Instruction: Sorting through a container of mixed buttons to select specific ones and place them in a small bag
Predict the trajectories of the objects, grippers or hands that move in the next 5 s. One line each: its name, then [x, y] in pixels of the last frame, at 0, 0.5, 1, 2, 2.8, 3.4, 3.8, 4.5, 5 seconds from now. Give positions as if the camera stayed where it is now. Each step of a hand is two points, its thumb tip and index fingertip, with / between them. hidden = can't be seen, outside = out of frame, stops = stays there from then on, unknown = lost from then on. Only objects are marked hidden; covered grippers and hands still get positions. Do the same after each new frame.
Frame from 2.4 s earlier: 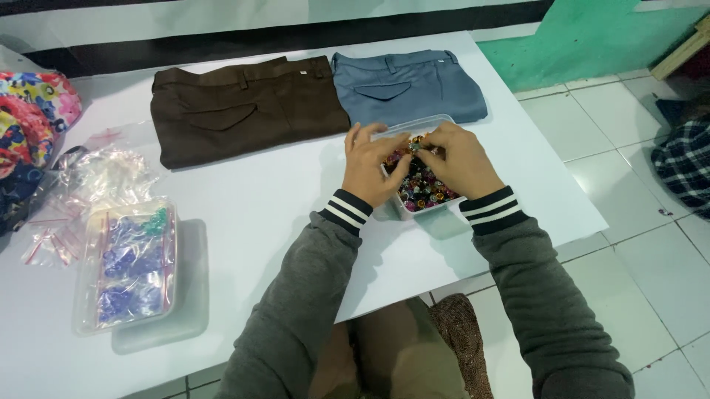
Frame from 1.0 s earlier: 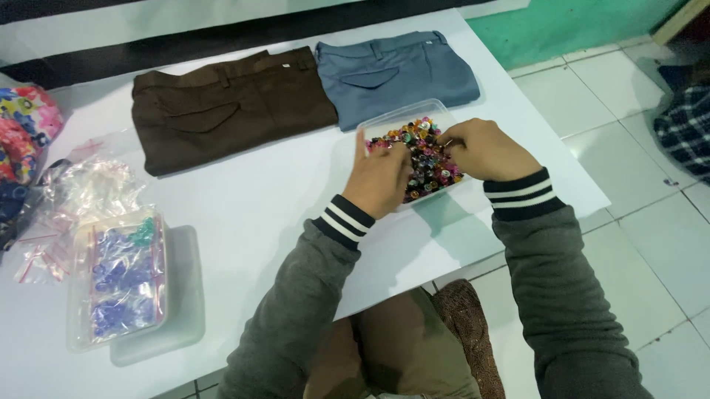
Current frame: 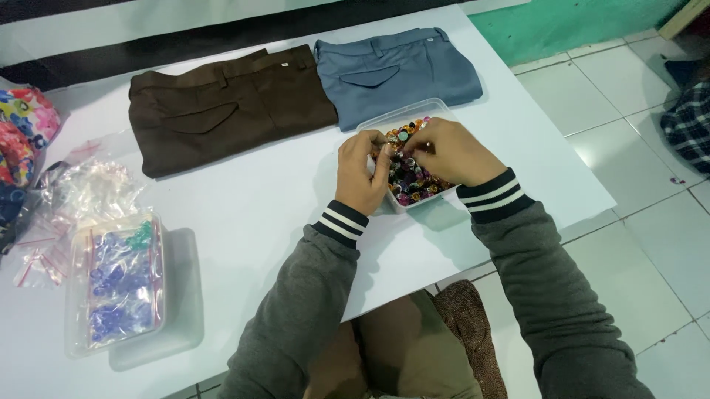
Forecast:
left hand: [385, 143]/[387, 145] [384, 142]/[387, 144] [392, 145]/[394, 139] [271, 178]/[270, 172] [263, 178]/[264, 171] [250, 178]/[258, 169] [242, 179]/[241, 165] [277, 213]/[275, 197] [397, 188]/[401, 195]
right hand: [415, 152]/[406, 148] [411, 163]/[406, 157] [414, 153]/[414, 144] [289, 167]/[281, 162] [283, 171]/[277, 166] [287, 173]/[280, 164] [300, 186]/[294, 167] [359, 269]/[344, 250] [434, 155]/[455, 195]

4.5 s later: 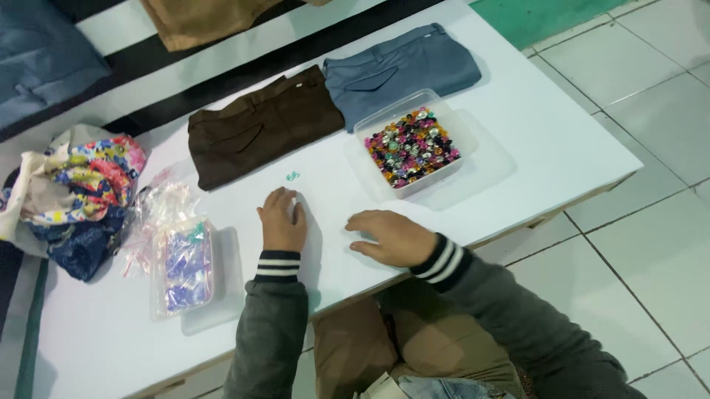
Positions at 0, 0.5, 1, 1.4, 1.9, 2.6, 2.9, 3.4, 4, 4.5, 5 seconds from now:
left hand: [298, 208]/[296, 195] [393, 175]/[398, 180] [370, 151]/[381, 148] [388, 161]/[400, 152] [370, 149]/[381, 123] [371, 148]/[380, 126] [370, 149]/[379, 127] [383, 143]/[378, 123] [378, 137]/[378, 133] [376, 142]/[376, 147] [376, 142]/[375, 146]
right hand: [354, 244]/[344, 230] [412, 139]/[438, 172] [429, 103]/[408, 111] [424, 93]/[409, 100] [394, 128]/[389, 139] [423, 136]/[418, 129] [429, 131]/[420, 121] [400, 127]/[396, 116] [396, 146]/[385, 141] [420, 143]/[401, 119] [419, 143]/[415, 140]

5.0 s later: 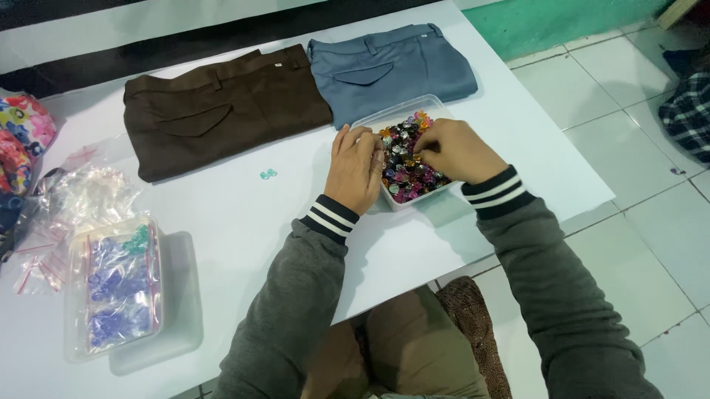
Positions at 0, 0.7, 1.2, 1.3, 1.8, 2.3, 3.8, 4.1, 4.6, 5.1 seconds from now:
teal translucent button: hidden hidden hidden hidden hidden hidden [279, 179] [280, 180] [277, 183] [309, 145]
left hand: [382, 151]/[379, 154] [388, 155]/[386, 153] [385, 158]/[384, 161] [384, 158]/[383, 161] [386, 157]/[382, 157] [383, 153]/[383, 152] [266, 191]/[266, 183] [268, 194]/[262, 183] [261, 195]/[262, 189] [294, 145]/[293, 135]
right hand: [421, 155]/[415, 151] [423, 134]/[415, 127] [425, 147]/[419, 138] [413, 149]/[405, 139] [416, 144]/[410, 130] [412, 149]/[409, 145] [287, 182]/[279, 175] [287, 184]/[281, 176] [283, 187]/[278, 178] [304, 147]/[307, 140]

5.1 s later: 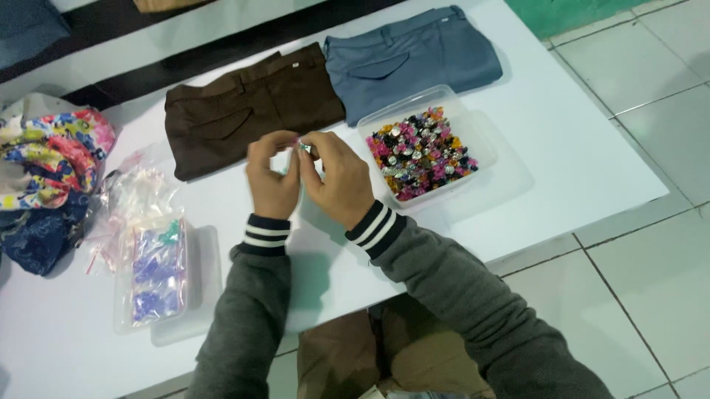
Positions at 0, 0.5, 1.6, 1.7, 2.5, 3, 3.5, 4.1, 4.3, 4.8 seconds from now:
teal translucent button: hidden hidden hidden hidden [363, 153] [352, 152] [284, 182] stops
teal translucent button: [305, 147] [329, 128] hidden hidden hidden hidden [295, 184] [289, 186] [285, 186] [285, 182]
left hand: [298, 147]/[296, 137] [301, 131]/[316, 117] [358, 161]/[365, 160] [360, 160]/[366, 157] [361, 157]/[365, 153] [355, 152]/[353, 148] [287, 187]/[284, 177] [284, 195]/[280, 186] [281, 195]/[281, 186] [283, 187]/[280, 179]
right hand: [300, 150]/[302, 142] [331, 131]/[333, 122] [417, 159]/[401, 159] [419, 147]/[398, 142] [414, 154]/[413, 151] [391, 131]/[381, 132] [297, 190]/[288, 182] [291, 191]/[286, 183] [293, 188]/[288, 183] [292, 184]/[288, 177]

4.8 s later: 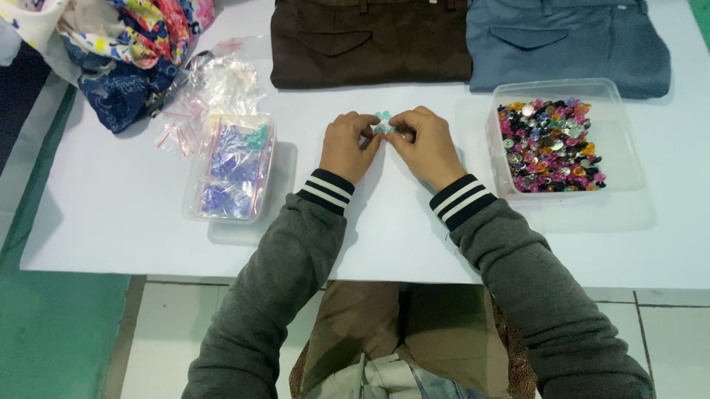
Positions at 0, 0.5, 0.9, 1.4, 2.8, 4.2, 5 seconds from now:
left hand: [378, 134]/[378, 125] [375, 134]/[376, 127] [370, 137]/[372, 131] [374, 136]/[371, 131] [362, 142]/[361, 136] [485, 152]/[506, 143] [507, 142]/[506, 149]
right hand: [393, 134]/[391, 125] [393, 134]/[391, 123] [395, 137]/[393, 128] [391, 136]/[390, 128] [389, 155]/[387, 143] [518, 165]/[538, 168] [528, 178]/[530, 176]

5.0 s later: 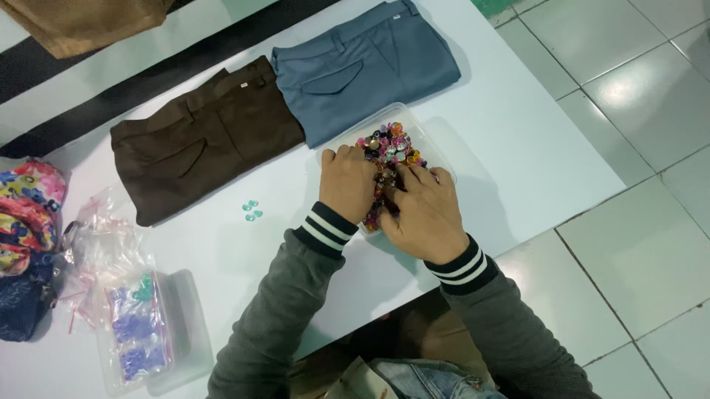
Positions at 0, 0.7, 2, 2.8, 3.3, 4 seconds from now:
left hand: [364, 175]/[366, 180] [331, 173]/[339, 164] [329, 172]/[334, 166] [342, 175]/[347, 172] [339, 175]/[347, 172] [343, 179]/[350, 182]
right hand: [383, 209]/[390, 200] [398, 192]/[379, 176] [416, 166]/[419, 171] [413, 153]/[424, 164] [403, 155]/[405, 159] [401, 171]/[391, 162]

